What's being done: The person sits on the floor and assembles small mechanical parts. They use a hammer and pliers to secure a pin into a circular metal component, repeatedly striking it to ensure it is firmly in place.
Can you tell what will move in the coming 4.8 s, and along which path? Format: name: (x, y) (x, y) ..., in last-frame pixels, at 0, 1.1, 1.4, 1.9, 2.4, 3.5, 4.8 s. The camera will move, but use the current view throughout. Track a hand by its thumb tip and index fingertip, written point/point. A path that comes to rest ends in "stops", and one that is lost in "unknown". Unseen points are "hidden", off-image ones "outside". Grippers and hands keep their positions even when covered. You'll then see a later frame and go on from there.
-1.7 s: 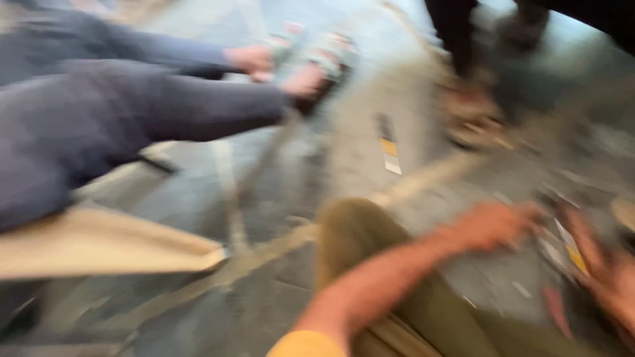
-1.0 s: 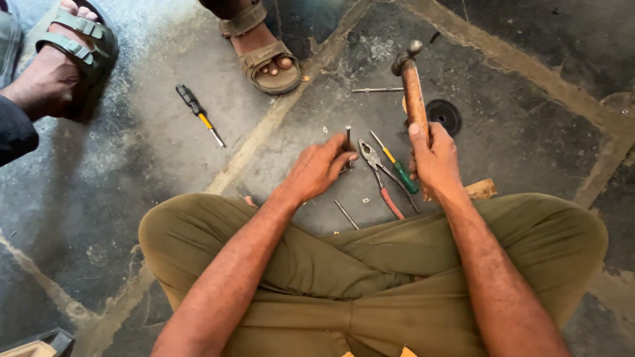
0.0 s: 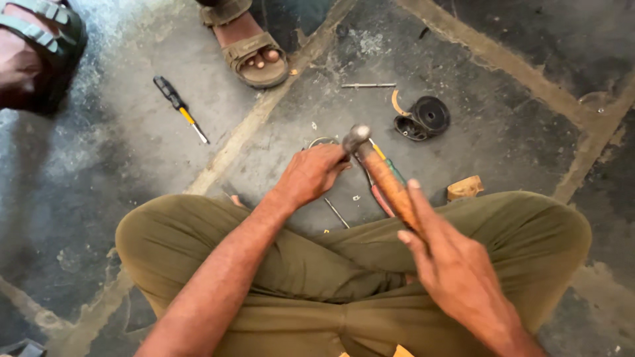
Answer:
ball-peen hammer with wooden handle: (389, 186) (397, 128) (402, 123) (394, 143) (378, 173) (398, 175) (406, 159)
steel punch pin: hidden (329, 137) (335, 140) (341, 144) (339, 146) (343, 145) (337, 143)
round metal housing: (323, 146) (332, 155) (333, 153) (317, 139) (316, 142) (315, 141) (311, 142)
left hand: (346, 168)/(345, 156) (340, 150)/(333, 145) (344, 152)/(334, 148) (344, 155)/(340, 145) (345, 155)/(340, 147) (343, 157)/(337, 148) (340, 152)/(334, 144)
right hand: (406, 238)/(419, 184) (393, 147)/(403, 122) (396, 142)/(405, 117) (399, 188)/(415, 140) (395, 215)/(405, 165) (402, 218)/(416, 170) (413, 210)/(432, 163)

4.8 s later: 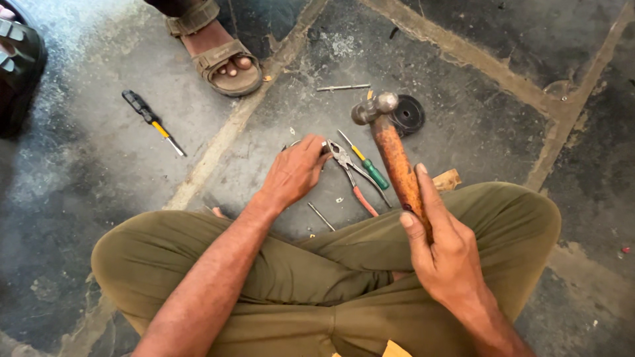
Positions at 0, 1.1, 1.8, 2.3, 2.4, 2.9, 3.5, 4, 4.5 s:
ball-peen hammer with wooden handle: (397, 165) (385, 167) (369, 162) (379, 155) (386, 159) (369, 170) (378, 162) (369, 166) (385, 176)
steel punch pin: (324, 148) (328, 147) (326, 143) (325, 145) (327, 147) (330, 149) (324, 141) (317, 141) (315, 135)
round metal housing: (298, 148) (296, 150) (299, 149) (300, 149) (299, 149) hidden hidden (313, 163) (314, 164)
right hand: (405, 215)/(423, 168) (397, 222)/(411, 175) (389, 212)/(398, 164) (394, 209)/(410, 159) (400, 211)/(417, 160) (387, 216)/(395, 168) (390, 210)/(403, 163) (386, 215)/(395, 167) (397, 221)/(410, 176)

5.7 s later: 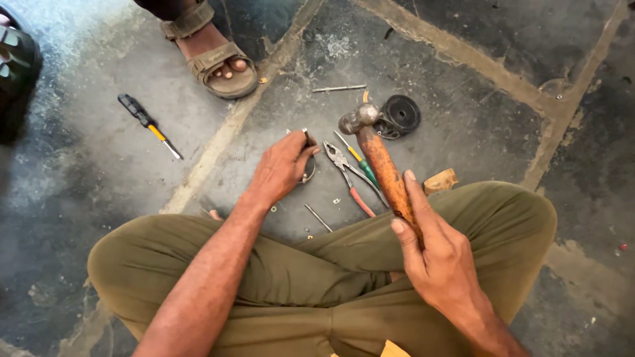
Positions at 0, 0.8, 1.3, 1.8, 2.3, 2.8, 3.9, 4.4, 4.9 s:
ball-peen hammer with wooden handle: (385, 174) (344, 174) (387, 166) (373, 172) (343, 170) (358, 157) (324, 170) (318, 173) (335, 122)
steel punch pin: (308, 139) (301, 141) (297, 142) (303, 142) (303, 142) (302, 141) hidden hidden (294, 159)
round metal housing: (307, 169) (309, 167) (305, 168) (303, 171) (302, 167) (300, 165) (296, 174) (294, 175) (294, 166)
left hand: (317, 150)/(309, 146) (314, 158)/(313, 148) (309, 149)/(304, 146) (309, 152)/(302, 148) (305, 153)/(306, 143) (304, 151)/(302, 146) (299, 151)/(299, 145) (296, 153)/(299, 144) (311, 187)/(288, 139)
right hand: (397, 222)/(412, 174) (368, 215)/(369, 165) (400, 218)/(415, 168) (388, 221)/(398, 172) (368, 215)/(371, 163) (378, 212)/(386, 163) (347, 209)/(350, 161) (341, 208)/(342, 162) (341, 151)/(345, 116)

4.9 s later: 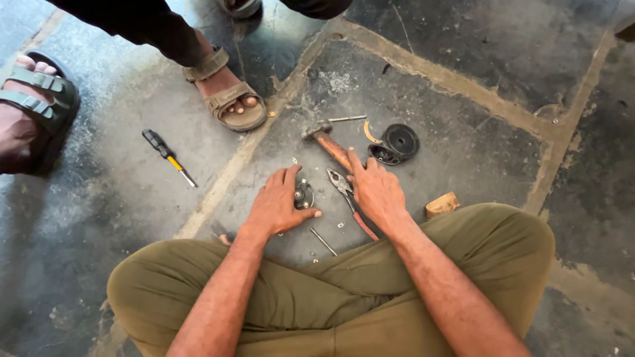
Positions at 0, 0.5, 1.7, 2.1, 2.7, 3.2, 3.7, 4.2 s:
steel punch pin: (302, 188) (330, 188) (325, 186) (330, 180) (322, 170) (332, 166) (325, 166) (340, 172)
round metal housing: (302, 195) (303, 203) (310, 196) (319, 194) (321, 195) (301, 174) (289, 172) (299, 192)
left hand: (317, 215)/(296, 170) (307, 222)/(303, 184) (318, 212)/(309, 160) (328, 215)/(308, 143) (331, 213)/(316, 151) (320, 188)/(290, 141) (307, 180)/(281, 159) (303, 171)/(294, 171)
right hand: (345, 182)/(348, 149) (324, 189)/(327, 183) (331, 197)/(337, 182) (327, 196)/(329, 182) (336, 187)/(336, 186) (351, 183)/(349, 171) (346, 190)/(341, 176) (351, 187)/(348, 174)

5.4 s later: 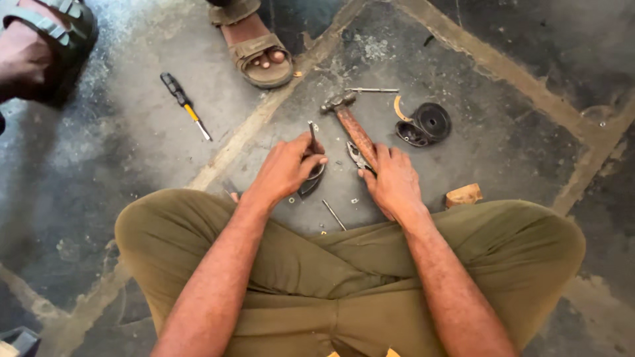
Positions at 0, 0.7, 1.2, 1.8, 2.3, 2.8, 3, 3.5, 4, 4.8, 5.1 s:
ball-peen hammer with wooden handle: (360, 139) (359, 132) (364, 185) (393, 167) (403, 164) (354, 180) (383, 163) (384, 174) (355, 123) (332, 156) (332, 156)
steel punch pin: (314, 137) (328, 157) (328, 160) (327, 155) (328, 155) (326, 162) (323, 158) (323, 166) (323, 174) (307, 128) (309, 127)
round metal housing: (312, 177) hidden hidden (310, 190) (309, 174) (307, 158) (306, 151) (299, 148) (303, 147) (308, 161) (309, 163)
left hand: (324, 159)/(320, 151) (328, 174)/(325, 168) (327, 171)/(326, 167) (329, 170)/(326, 165) (331, 170)/(326, 166) (331, 174)/(325, 169) (328, 173)/(324, 168) (325, 170)/(331, 160) (317, 164)/(329, 157) (314, 143)/(316, 134) (316, 142)/(317, 136)
right hand: (361, 173)/(377, 147) (368, 155)/(378, 137) (392, 234)/(394, 185) (411, 234)/(423, 186) (407, 226)/(421, 174) (388, 223)/(392, 171) (407, 230)/(414, 180) (403, 228)/(416, 182) (364, 150)/(371, 121) (348, 175)/(363, 147) (343, 185)/(356, 154)

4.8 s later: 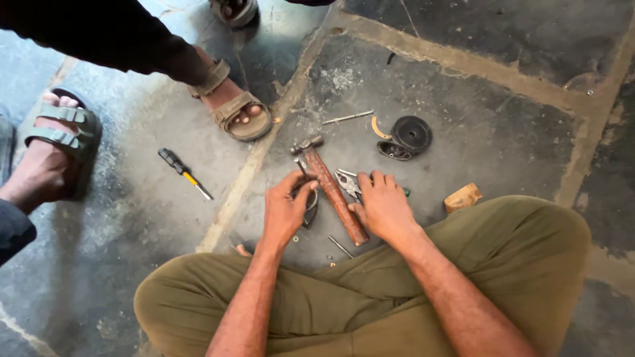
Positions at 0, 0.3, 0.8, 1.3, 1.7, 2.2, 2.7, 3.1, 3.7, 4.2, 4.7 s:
ball-peen hammer with wooden handle: (331, 192) (331, 192) (335, 188) (333, 181) (343, 186) (362, 163) (349, 171) (334, 190) (367, 181) (359, 201) (335, 208)
steel punch pin: (303, 171) (305, 169) (310, 174) (309, 168) (312, 182) (312, 174) (311, 171) (315, 172) (311, 172) (306, 182) (310, 182)
round metal housing: (309, 201) (311, 203) (314, 204) (314, 204) (319, 209) (317, 198) (303, 195) (291, 192) (297, 189) stops
left hand: (312, 184)/(312, 174) (314, 181)/(314, 175) (317, 180)/(314, 178) (316, 184)/(314, 176) (319, 192)/(318, 182) (320, 190)/(320, 188) (319, 187)/(318, 183) (320, 187)/(319, 182) (318, 187)/(320, 181) (314, 193)/(316, 186) (316, 193)/(317, 188)
right hand: (353, 205)/(362, 175) (351, 215)/(357, 182) (346, 223)/(355, 187) (356, 224)/(353, 186) (359, 208)/(364, 176) (368, 198)/(373, 178) (390, 225)/(391, 172) (374, 224)/(363, 178) (401, 231)/(400, 178) (398, 247)/(395, 194) (383, 250)/(371, 200)

